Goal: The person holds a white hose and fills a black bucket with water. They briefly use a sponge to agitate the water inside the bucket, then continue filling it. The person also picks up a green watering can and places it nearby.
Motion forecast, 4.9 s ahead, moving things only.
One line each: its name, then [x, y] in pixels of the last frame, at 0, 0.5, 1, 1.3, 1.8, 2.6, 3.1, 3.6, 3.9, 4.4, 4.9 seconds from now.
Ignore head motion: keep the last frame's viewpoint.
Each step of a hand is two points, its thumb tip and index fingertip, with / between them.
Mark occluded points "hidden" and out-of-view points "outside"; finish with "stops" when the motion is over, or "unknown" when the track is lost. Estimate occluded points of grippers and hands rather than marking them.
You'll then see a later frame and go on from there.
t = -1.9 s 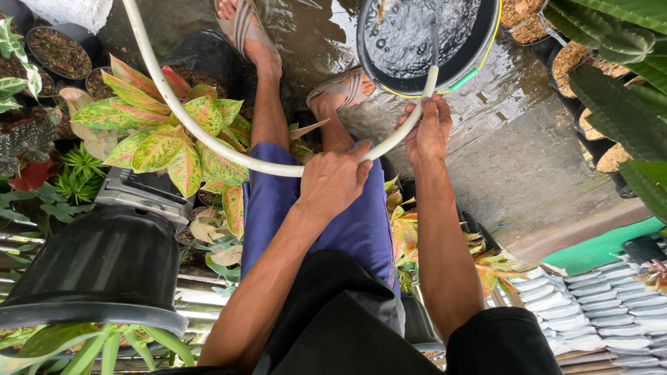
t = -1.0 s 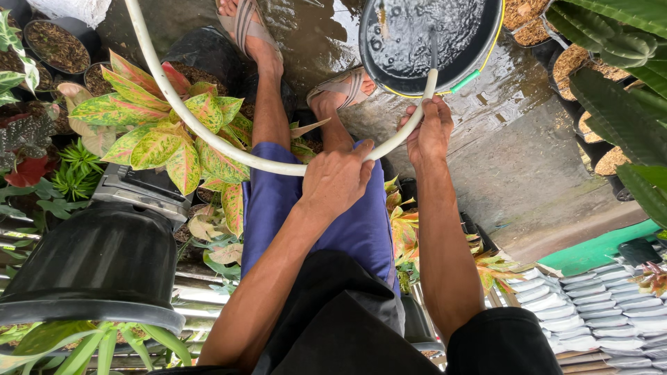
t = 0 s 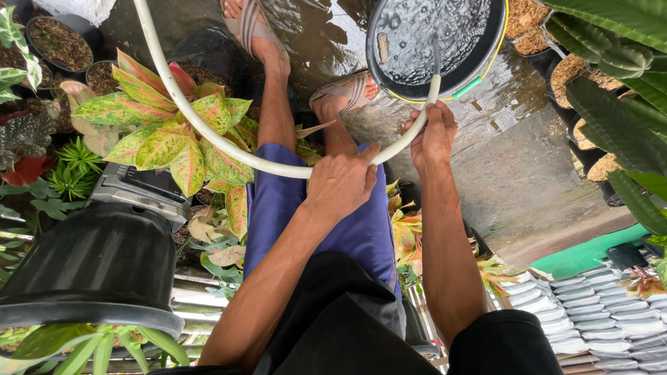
white hose: [250, 160] [248, 161] [255, 167] [258, 183] [153, 217] [201, 203] [237, 168] [127, 201] [111, 202] [110, 200] [144, 182]
left hand: [371, 168]/[375, 143] [362, 174]/[374, 142] [362, 172]/[371, 149] [345, 170]/[352, 146] [205, 179]/[191, 148] [308, 203]/[314, 174] [359, 188]/[366, 166] [173, 170]/[158, 134] [123, 154]/[98, 122] [109, 160]/[79, 126] [131, 142]/[127, 127]
right hand: [431, 105]/[433, 101] [427, 105]/[430, 100] [423, 107]/[423, 104] [416, 75]/[419, 67] [239, 36]/outside [370, 119]/[372, 105] [422, 125]/[418, 124] [234, 20]/outside outside outside outside

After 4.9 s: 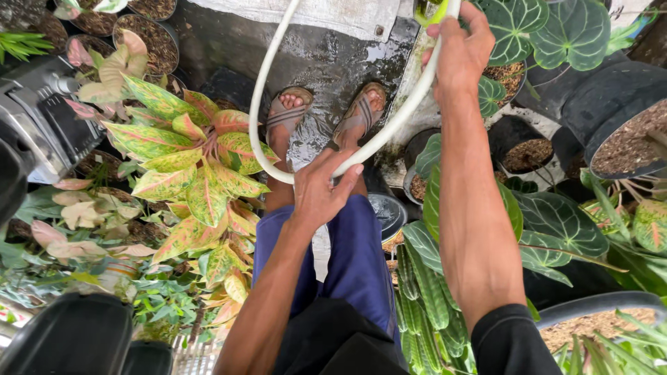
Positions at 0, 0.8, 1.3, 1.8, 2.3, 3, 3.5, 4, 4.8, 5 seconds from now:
white hose: [289, 178] [309, 182] [303, 179] [302, 174] [336, 143] [377, 136] [364, 126] [378, 61] [267, 68] [264, 73]
black bucket with yellow handle: [385, 211] [385, 211] [385, 211] [385, 211] [385, 211] [449, 196] [484, 203] [464, 230] [389, 264] [391, 273]
left hand: [358, 167]/[355, 151] [380, 156]/[375, 135] [368, 177]/[359, 148] [365, 163]/[361, 151] [389, 123]/[387, 111] [391, 82]/[390, 71] [387, 68]/[386, 57] [387, 68]/[387, 54] [346, 29]/[346, 18] [341, 43]/[338, 28]
right hand: [447, 24]/[456, 9] [429, 89]/[433, 77] [426, 82]/[436, 67] [433, 105]/[431, 95] [398, 219]/[399, 211] [436, 221]/[433, 219] [444, 223]/[432, 224] [426, 237]/[417, 247] [394, 343]/[405, 357] [407, 338]/[421, 350]

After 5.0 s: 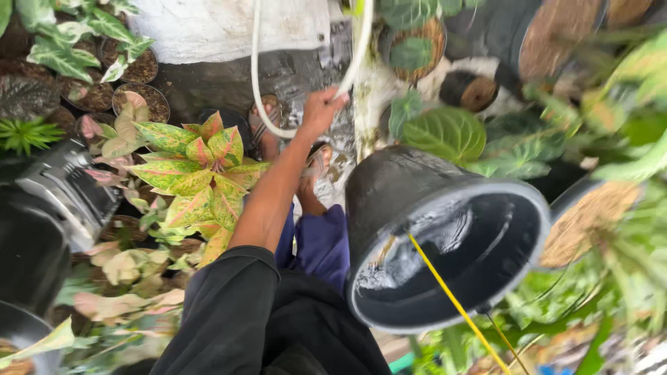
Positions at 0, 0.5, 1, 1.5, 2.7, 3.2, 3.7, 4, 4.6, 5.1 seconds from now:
white hose: [288, 134] [274, 163] [283, 152] [299, 132] [312, 133] [333, 137] [339, 137] [338, 135] [338, 134] [321, 111]
black bucket with yellow handle: [440, 240] [448, 142] [437, 186] [422, 234] [413, 213] [430, 213] [428, 209] [422, 203] [419, 199] [383, 181]
left hand: [347, 98]/[342, 89] [337, 148]/[330, 139] [337, 134]/[334, 125] [344, 116]/[343, 110] [335, 99]/[332, 97] [355, 95]/[352, 89] [356, 95]/[353, 92] [352, 95]/[350, 92] [356, 108]/[353, 104] [361, 113]/[360, 105]
right hand: [476, 356]/[495, 368] [491, 308]/[509, 316] [507, 329]/[522, 335] [419, 331]/[427, 341] [437, 342]/[437, 351] [449, 273]/[449, 283] [440, 249]/[438, 258] [435, 239]/[432, 247] [437, 228]/[434, 229] [405, 150]/[418, 135]

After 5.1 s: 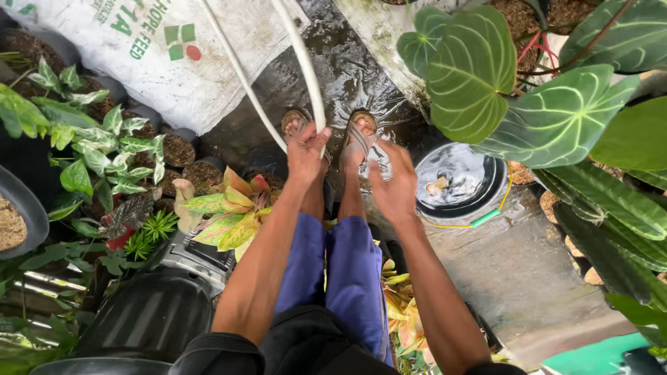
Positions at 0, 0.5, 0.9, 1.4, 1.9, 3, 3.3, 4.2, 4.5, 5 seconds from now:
white hose: [287, 149] [269, 152] [256, 151] [310, 152] [274, 152] [376, 169] [400, 163] [329, 116] [373, 97] [423, 125]
left hand: [327, 132]/[324, 123] [312, 128]/[306, 114] [301, 139]/[288, 119] [334, 152]/[329, 148] [312, 146]/[302, 136] [339, 166]/[329, 139] [324, 126]/[316, 108] [285, 111]/[281, 94] [248, 112]/[245, 96] [502, 131]/[488, 115]
right hand: [379, 162]/[385, 141] [294, 16]/[295, 5] [305, 3]/[301, 0] outside [286, 6]/[285, 5] [359, 72]/[364, 76] [413, 49]/[417, 60] [366, 43]/[359, 57] outside/[433, 8] outside

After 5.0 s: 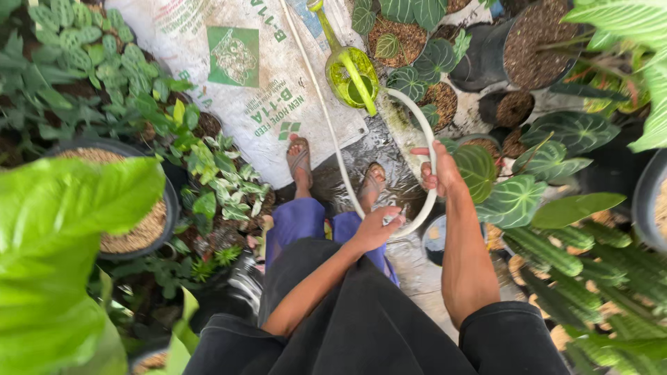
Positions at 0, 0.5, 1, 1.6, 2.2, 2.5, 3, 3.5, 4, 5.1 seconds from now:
white hose: [361, 213] [369, 225] [368, 223] [368, 223] [369, 222] [368, 221] [367, 221] [366, 220] [365, 218] [367, 211]
left hand: [398, 220]/[395, 211] [418, 220]/[414, 219] [419, 216]/[413, 213] [418, 215]/[413, 212] [417, 213]/[412, 210] [416, 213]/[410, 209] [413, 211]/[409, 209] [411, 211]/[406, 209] [408, 207]/[403, 204] [403, 198]/[402, 204]
right hand: [438, 142]/[413, 154] [454, 135]/[424, 147] [455, 131]/[427, 146] [454, 129]/[426, 147] [451, 127]/[425, 146] [449, 126]/[423, 145] [447, 124]/[421, 144] [444, 124]/[417, 144] [433, 119]/[410, 140] [418, 118]/[399, 136]

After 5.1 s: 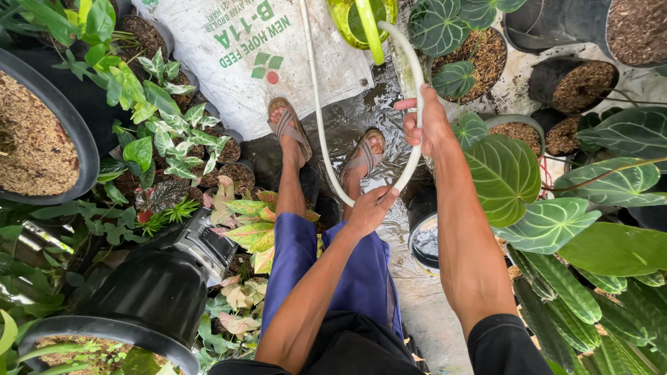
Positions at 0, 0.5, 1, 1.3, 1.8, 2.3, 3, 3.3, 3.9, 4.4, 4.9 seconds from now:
right hand: [427, 86]/[399, 109] [427, 85]/[400, 107] [429, 94]/[405, 107] [428, 93]/[426, 85] [428, 93]/[424, 81] [424, 93]/[420, 79] [416, 92]/[413, 79] [414, 91]/[410, 79] [412, 91]/[409, 79] stops

